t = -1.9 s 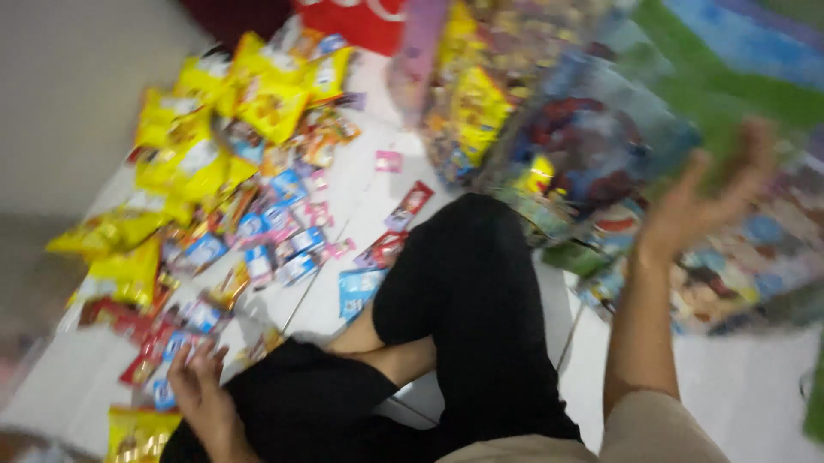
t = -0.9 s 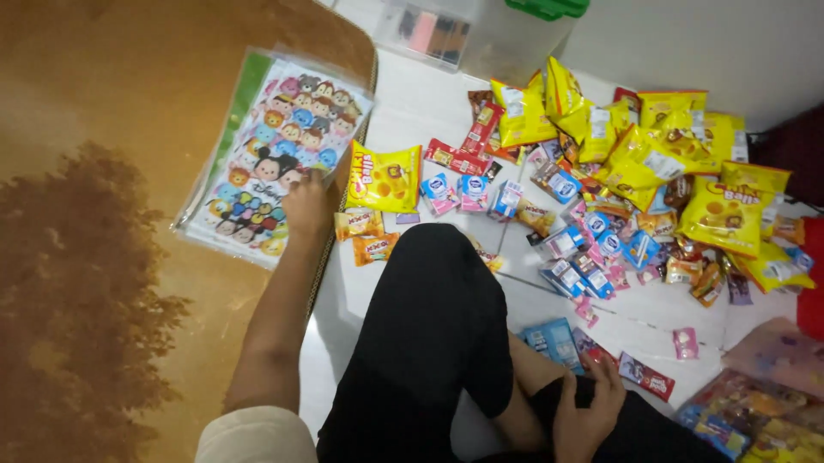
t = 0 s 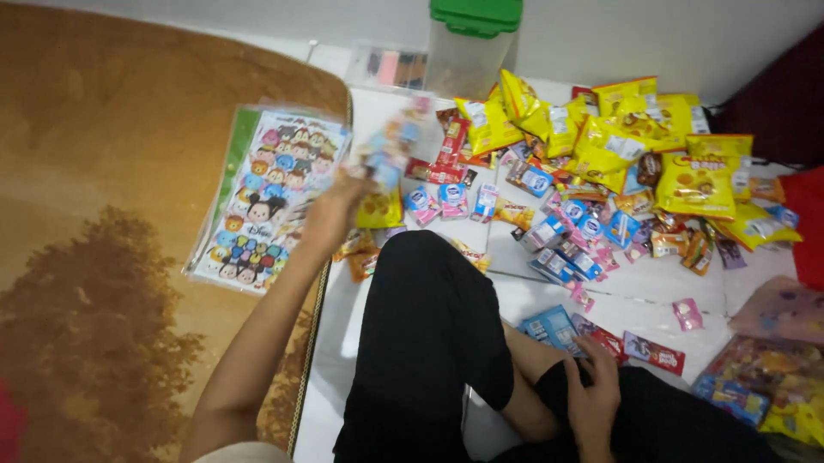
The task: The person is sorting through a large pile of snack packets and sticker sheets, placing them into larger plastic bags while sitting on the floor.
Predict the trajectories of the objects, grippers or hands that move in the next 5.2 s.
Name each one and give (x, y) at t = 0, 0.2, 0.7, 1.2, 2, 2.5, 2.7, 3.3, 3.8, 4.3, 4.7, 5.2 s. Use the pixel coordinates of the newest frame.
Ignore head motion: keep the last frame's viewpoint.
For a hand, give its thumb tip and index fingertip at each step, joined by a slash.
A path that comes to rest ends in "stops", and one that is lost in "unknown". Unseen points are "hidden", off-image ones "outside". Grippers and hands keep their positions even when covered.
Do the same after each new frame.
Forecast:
Disney Tsum Tsum plastic gift bag: (373, 167) (516, 209) (518, 254) (496, 215) (496, 208) (491, 207) (491, 207) (490, 221) (545, 261) (584, 241) (586, 243) (599, 225)
small blue milk carton: (581, 261) (581, 261) (581, 261) (581, 261) (626, 278) (598, 285) (586, 275) (568, 283) (578, 285) hidden hidden hidden
left hand: (356, 200)/(372, 192) (439, 233)/(459, 243) (483, 235)/(497, 237) (525, 242)/(531, 239) (522, 241)/(523, 232) (522, 249)/(526, 241) (533, 254)/(541, 249) (567, 272)/(568, 262) (593, 266)/(590, 268) (635, 230)/(637, 228) (644, 214)/(642, 212) (632, 164)/(641, 164)
right hand: (571, 356)/(577, 339) (574, 323)/(606, 296) (579, 299)/(585, 297) (569, 275)/(581, 259) (625, 295)/(642, 272) (616, 301)/(612, 269) (592, 293)/(598, 264) (552, 293)/(572, 273) (567, 306)/(583, 271) (622, 275)/(631, 235) (645, 264)/(652, 222) (694, 244)/(702, 179)

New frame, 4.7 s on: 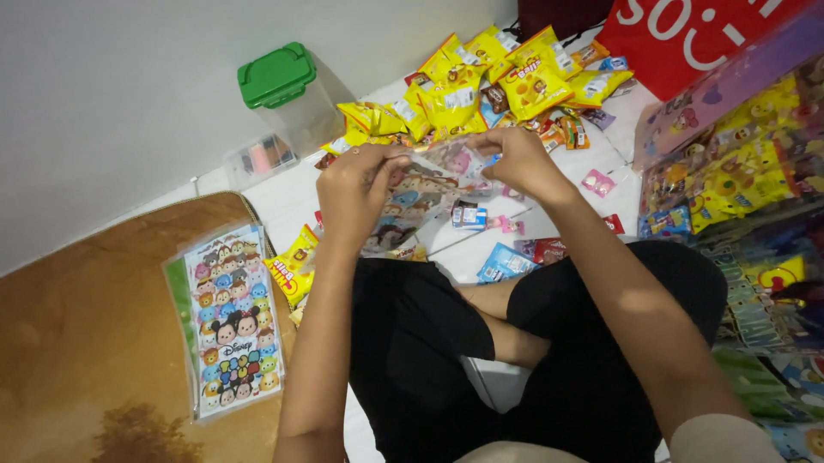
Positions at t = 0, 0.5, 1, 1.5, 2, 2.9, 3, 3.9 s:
Disney Tsum Tsum plastic gift bag: (415, 195) (391, 181) (386, 144) (387, 129) (493, 127) (519, 173) (530, 166) (552, 129)
left hand: (407, 156)/(404, 156) (354, 135)/(359, 131) (330, 76)/(331, 68) (312, 49)/(281, 11) (453, 235)/(434, 216) (449, 207)/(446, 211) (451, 206)/(449, 211) (464, 223)/(427, 206)
right hand: (481, 179)/(467, 146) (475, 148)/(447, 103) (516, 66)/(512, 38) (416, 243)/(416, 213) (476, 218)/(489, 197) (488, 232)/(476, 225) (495, 232)/(479, 227) (522, 183)/(520, 164)

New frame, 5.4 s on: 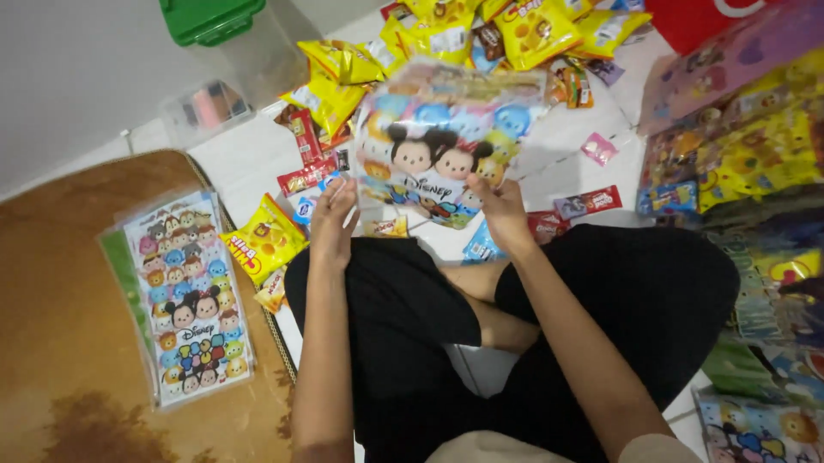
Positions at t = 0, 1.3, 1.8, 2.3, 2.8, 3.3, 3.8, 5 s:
Disney Tsum Tsum plastic gift bag: (444, 141) (433, 182) (435, 172) (410, 206) (418, 145) (404, 181) (371, 199) (412, 210)
red and purple Good Time cookie packet: hidden hidden hidden hidden (557, 116) (555, 11) (423, 206) hidden
left hand: (355, 193)/(343, 178) (360, 170)/(371, 174) (362, 225)/(379, 211) (339, 267)/(367, 263) (342, 189)/(355, 183) (368, 233)/(340, 158) (335, 244)/(335, 177) (367, 255)/(368, 194)
right hand: (466, 171)/(469, 176) (532, 112)/(528, 100) (529, 139)/(516, 114) (517, 101)/(513, 100) (519, 109)/(514, 102) (572, 16)/outside (465, 216)/(464, 217) (564, 121)/(571, 93)

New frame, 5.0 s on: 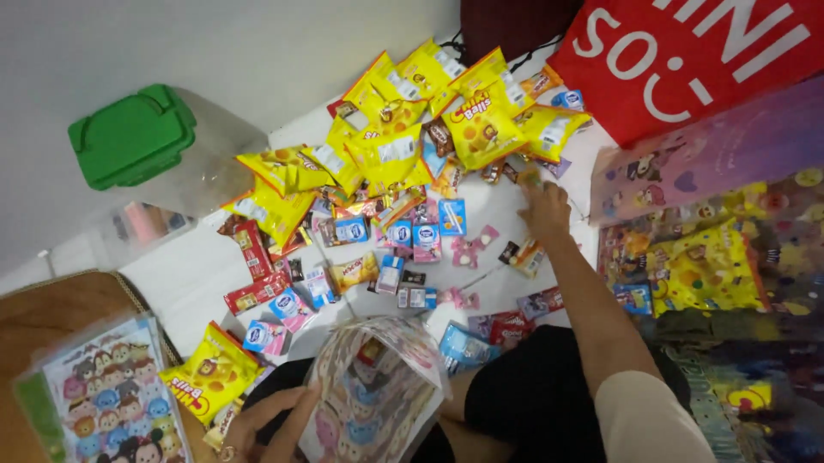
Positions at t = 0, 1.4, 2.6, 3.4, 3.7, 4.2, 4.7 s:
Disney Tsum Tsum plastic gift bag: (373, 392) (335, 453) (338, 443) (339, 458) (333, 455) (333, 448) (337, 446)
small dark brown candy packet: (510, 252) (510, 252) (487, 257) hidden hidden hidden hidden
left hand: (326, 458)/(322, 387) outside/(283, 426) outside/(292, 418) outside/(287, 425) outside/(283, 426) outside/(283, 423) outside/(293, 423)
right hand: (523, 211)/(526, 184) (423, 421)/(376, 398) (490, 261)/(479, 255) (464, 398)/(415, 393) (508, 338)/(494, 333) (515, 331)/(497, 319) (470, 249)/(447, 236)

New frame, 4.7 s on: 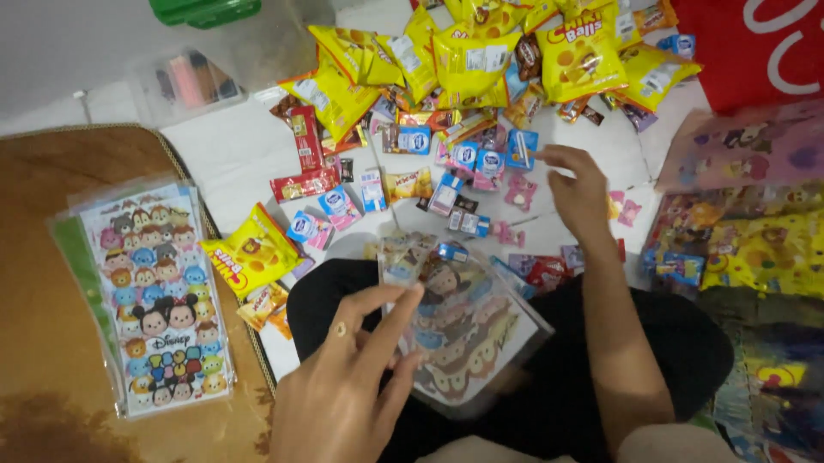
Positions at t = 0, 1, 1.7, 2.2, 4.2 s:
Disney Tsum Tsum plastic gift bag: (457, 322) (453, 302) (451, 328) (433, 331) (430, 265)
long orange and green wafer packet: (469, 127) (464, 140) (607, 246) (392, 305) hidden
left hand: (411, 354)/(417, 291) (404, 342)/(414, 291) (400, 347)/(403, 287) (377, 344)/(378, 289) (387, 336)/(389, 288)
right hand: (555, 176)/(536, 157) (486, 148)/(477, 132) (596, 233)/(634, 220) (419, 300)/(407, 287) (602, 53)/(624, 27)

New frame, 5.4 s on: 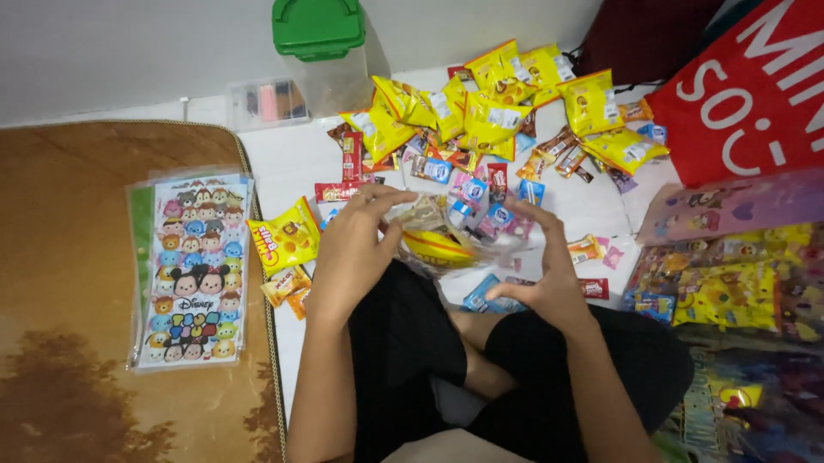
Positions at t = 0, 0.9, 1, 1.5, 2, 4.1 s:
Disney Tsum Tsum plastic gift bag: (451, 234) (634, 203) (777, 308) outside outside hidden
Disney Tsum Tsum plastic gift bag: (196, 273) (196, 273) (196, 273) hidden hidden (201, 234)
left hand: (394, 227)/(417, 198) (334, 201)/(318, 166) (375, 221)/(370, 196) (379, 249)/(357, 245) (373, 247)/(349, 244) (233, 218)/(243, 195)
right hand: (479, 299)/(516, 202) (544, 293)/(540, 293) (622, 331)/(629, 318) outside outside unknown

